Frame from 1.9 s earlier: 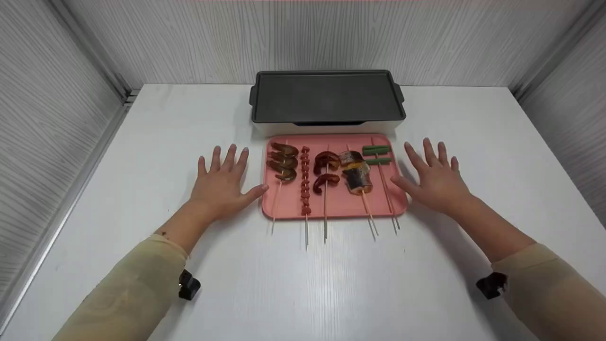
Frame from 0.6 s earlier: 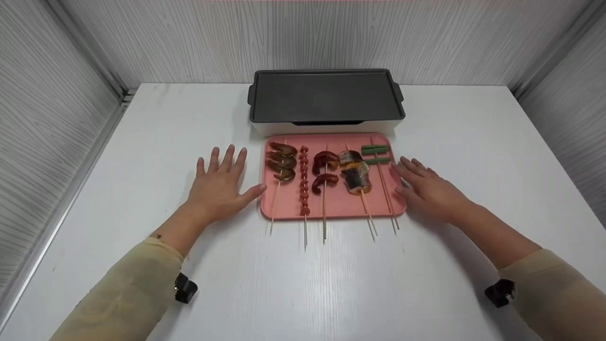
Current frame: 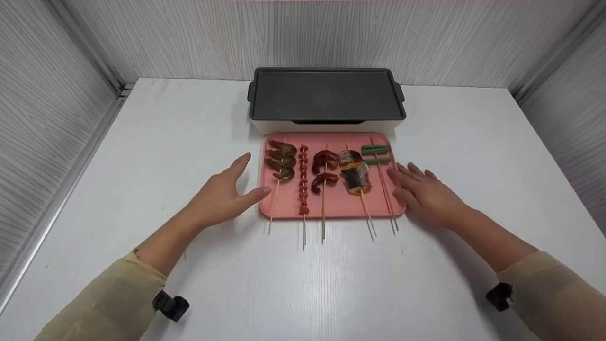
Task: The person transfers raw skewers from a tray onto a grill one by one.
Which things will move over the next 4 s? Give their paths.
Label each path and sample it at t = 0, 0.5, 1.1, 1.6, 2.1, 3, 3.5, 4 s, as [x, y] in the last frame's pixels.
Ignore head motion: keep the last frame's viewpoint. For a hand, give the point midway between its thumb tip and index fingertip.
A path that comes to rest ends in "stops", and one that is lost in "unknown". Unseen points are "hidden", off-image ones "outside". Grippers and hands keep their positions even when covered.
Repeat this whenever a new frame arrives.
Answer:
shrimp skewer: [280, 164] [280, 164] [280, 164] [281, 162] [279, 166] [283, 138] [279, 103] [271, 86]
left hand: [255, 166] [256, 196] [270, 206] [276, 208] [272, 214] [267, 199] [270, 154] [268, 132]

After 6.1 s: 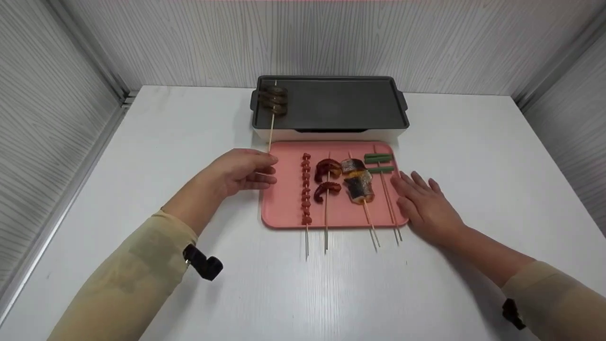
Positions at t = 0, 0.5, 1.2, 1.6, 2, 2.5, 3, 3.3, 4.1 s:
red diced meat skewer: [306, 192] [306, 192] [306, 192] [306, 192] [306, 191] [306, 188] [306, 171] [307, 148] [306, 106]

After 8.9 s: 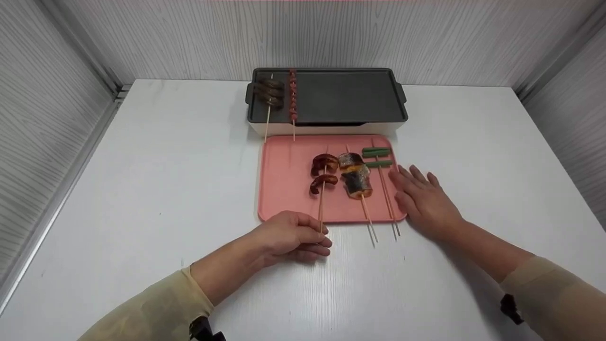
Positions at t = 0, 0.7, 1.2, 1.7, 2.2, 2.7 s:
octopus tentacle skewer: [324, 175] [327, 167] [329, 151] [324, 111] [323, 82] [317, 83]
left hand: [321, 232] [318, 230] [318, 215] [318, 168] [325, 131] [321, 123]

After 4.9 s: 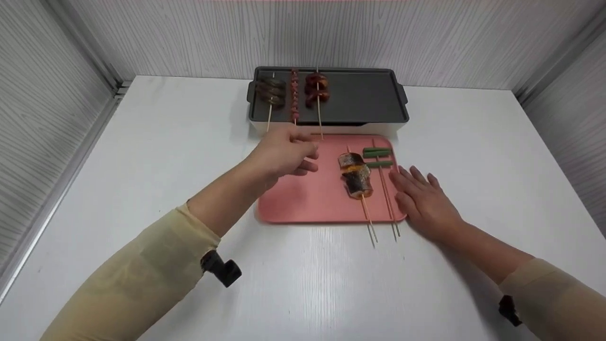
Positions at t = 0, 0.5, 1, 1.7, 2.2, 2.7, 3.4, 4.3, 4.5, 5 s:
left hand: [312, 139] [282, 170] [280, 181] stops

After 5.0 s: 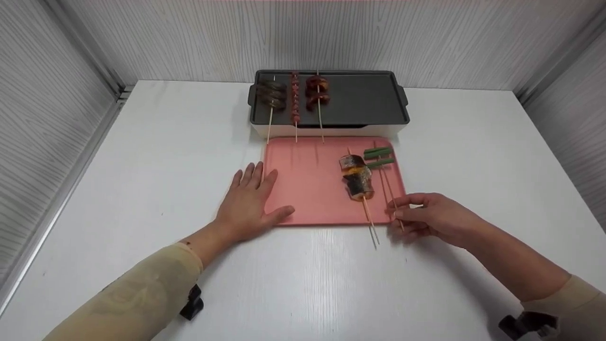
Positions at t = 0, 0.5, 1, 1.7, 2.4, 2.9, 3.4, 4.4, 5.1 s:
green vegetable skewer: [380, 161] [385, 157] [397, 138] [395, 87] [390, 90] [384, 93] stops
right hand: [387, 206] [394, 206] [407, 195] [397, 134] [392, 127] [389, 127] [393, 139] [383, 200] [374, 213]

